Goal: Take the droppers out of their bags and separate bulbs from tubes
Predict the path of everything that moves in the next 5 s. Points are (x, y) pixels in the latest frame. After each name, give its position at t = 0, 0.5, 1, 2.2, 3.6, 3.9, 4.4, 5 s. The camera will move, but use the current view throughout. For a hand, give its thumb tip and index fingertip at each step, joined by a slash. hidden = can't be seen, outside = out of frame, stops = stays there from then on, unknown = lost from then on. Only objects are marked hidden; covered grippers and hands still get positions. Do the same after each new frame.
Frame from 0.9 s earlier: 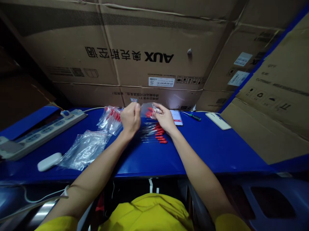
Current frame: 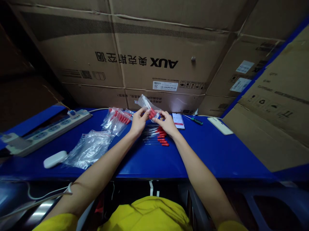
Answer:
clear zip bag: (149, 108) (150, 108) (153, 108) (146, 107) (122, 128) (80, 138) (107, 137) (121, 147)
bunch of red-bulb droppers: (152, 114) (154, 114) (156, 117) (162, 117) (157, 126) (158, 126) (158, 126) hidden
left hand: (151, 110)/(151, 109) (151, 110)/(152, 107) (153, 112)/(155, 109) (144, 107)/(144, 105) (120, 128)/(118, 120) (80, 140)/(68, 132) (100, 154)/(90, 136) (110, 137)/(108, 131)
right hand: (153, 119)/(154, 111) (153, 117)/(154, 114) (153, 118)/(155, 117) (157, 119)/(159, 116) (155, 122)/(154, 122) (156, 118)/(153, 119) (121, 130)/(123, 134) (133, 129)/(133, 132)

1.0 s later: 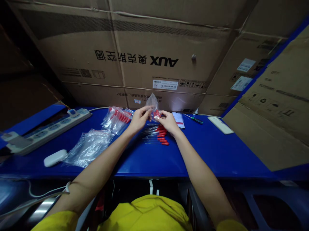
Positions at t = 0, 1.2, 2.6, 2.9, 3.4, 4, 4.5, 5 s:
clear zip bag: (153, 107) (146, 106) (124, 127) (80, 137) (107, 136) (121, 145) (128, 149) (131, 151)
bunch of red-bulb droppers: (155, 116) (162, 116) (156, 125) (158, 125) (158, 125) hidden hidden hidden
left hand: (153, 110)/(155, 108) (144, 106)/(144, 104) (119, 127)/(117, 119) (79, 139)/(68, 131) (99, 153)/(89, 135) (109, 136)/(108, 130) (129, 131)/(126, 135) (132, 132)/(129, 136)
right hand: (153, 117)/(155, 116) (157, 118)/(158, 115) (155, 121)/(153, 121) (155, 117)/(153, 118) (120, 129)/(123, 133) (133, 128)/(132, 131) (131, 132)/(133, 133) (131, 135)/(132, 136)

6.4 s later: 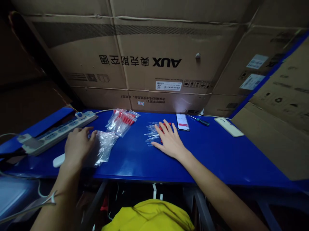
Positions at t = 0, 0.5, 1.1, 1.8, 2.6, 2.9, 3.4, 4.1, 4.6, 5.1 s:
clear zip bag: (100, 146) (90, 149) stops
clear zip bag: (122, 121) (124, 120) (127, 121) (132, 124) (148, 119) (151, 121) (150, 121) (150, 122) (149, 115) (148, 110)
bunch of red-bulb droppers: (127, 119) (128, 118) (130, 117) (135, 122) (148, 122) (154, 121) (153, 122) (152, 118) (151, 115) (153, 114)
left hand: (96, 130)/(93, 128) (126, 113)/(121, 109) (129, 116)/(126, 113) (138, 115)/(138, 116) (153, 111)/(149, 119) (154, 112)/(150, 119) (153, 116)/(148, 120) (153, 115)/(149, 123) (140, 105)/(141, 109) (145, 106)/(141, 101)
right hand: (151, 143)/(155, 125) (150, 131)/(152, 125) (158, 114)/(156, 116) (158, 114)/(155, 116) (151, 115)/(154, 117) (150, 115)/(154, 117) (152, 116)/(156, 118) (153, 119)/(148, 117) (152, 116)/(152, 108) (154, 115)/(156, 108)

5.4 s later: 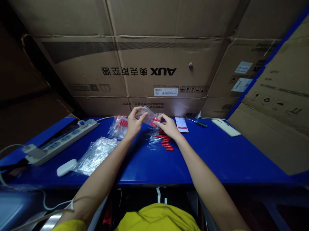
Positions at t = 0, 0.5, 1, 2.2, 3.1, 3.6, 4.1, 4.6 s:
clear zip bag: (149, 117) (149, 117) (148, 116) (148, 115) (130, 111) (131, 112) (101, 148) (97, 154)
bunch of red-bulb droppers: (154, 122) (155, 122) (155, 122) (159, 117) (159, 123) stops
left hand: (147, 113)/(144, 109) (147, 113)/(143, 109) (145, 110)/(140, 108) (144, 113)/(142, 113) (133, 112)/(122, 107) (133, 111)/(122, 103) (97, 140)/(95, 137) (120, 129)/(119, 125)
right hand: (153, 123)/(156, 122) (152, 126)/(153, 123) (154, 125)/(152, 122) (156, 121)/(158, 121) (160, 126)/(162, 125) (161, 121)/(160, 122) (162, 118)/(160, 116) (169, 115)/(167, 115)

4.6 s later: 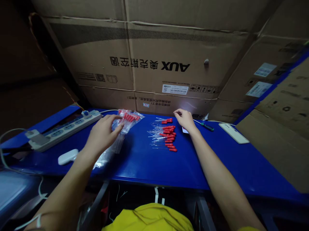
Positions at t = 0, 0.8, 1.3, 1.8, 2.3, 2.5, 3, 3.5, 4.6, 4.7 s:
clear zip bag: (127, 121) (146, 117) (153, 129) (158, 130) (158, 128) (159, 128) (158, 132) (158, 108) (156, 113) (157, 113)
bunch of red-bulb droppers: (129, 117) (151, 116) (157, 127) (160, 131) (162, 128) (164, 124) (165, 120) (165, 115) (162, 122) (162, 123)
left hand: (124, 123)/(123, 119) (152, 108)/(150, 109) (156, 117)/(155, 119) (161, 121)/(157, 127) (159, 122)/(155, 126) (159, 120)/(156, 125) (163, 122)/(160, 125) (153, 110)/(154, 119) (156, 112)/(152, 115) (157, 114)/(153, 115)
right hand: (175, 113)/(173, 114) (165, 115)/(163, 112) (159, 122)/(160, 125) (160, 125)/(162, 126) (163, 124)/(165, 125) (168, 122)/(171, 119) (158, 131)/(155, 129) (162, 120)/(164, 111) (156, 125)/(157, 120) (156, 126)/(157, 121)

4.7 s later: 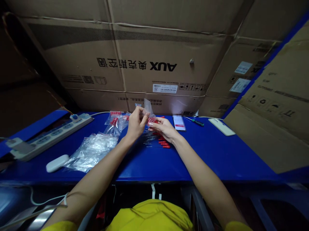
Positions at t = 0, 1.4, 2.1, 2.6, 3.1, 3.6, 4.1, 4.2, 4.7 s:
clear zip bag: (149, 113) (150, 114) (123, 103) (121, 102) (94, 127) (104, 143) (113, 147) (113, 147) (103, 146)
left hand: (149, 113)/(145, 115) (146, 114)/(145, 112) (121, 106)/(111, 100) (119, 107)/(109, 100) (99, 135)/(88, 118) (96, 145)/(89, 143) (100, 146)/(85, 140) (101, 147)/(86, 142) (90, 136)/(92, 137)
right hand: (148, 125)/(149, 121) (151, 124)/(152, 122) (156, 126)/(156, 123) (156, 121)/(155, 122) (158, 118)/(157, 119) (116, 132)/(120, 134) (125, 130)/(124, 134) (125, 129)/(124, 137) (117, 133)/(121, 134)

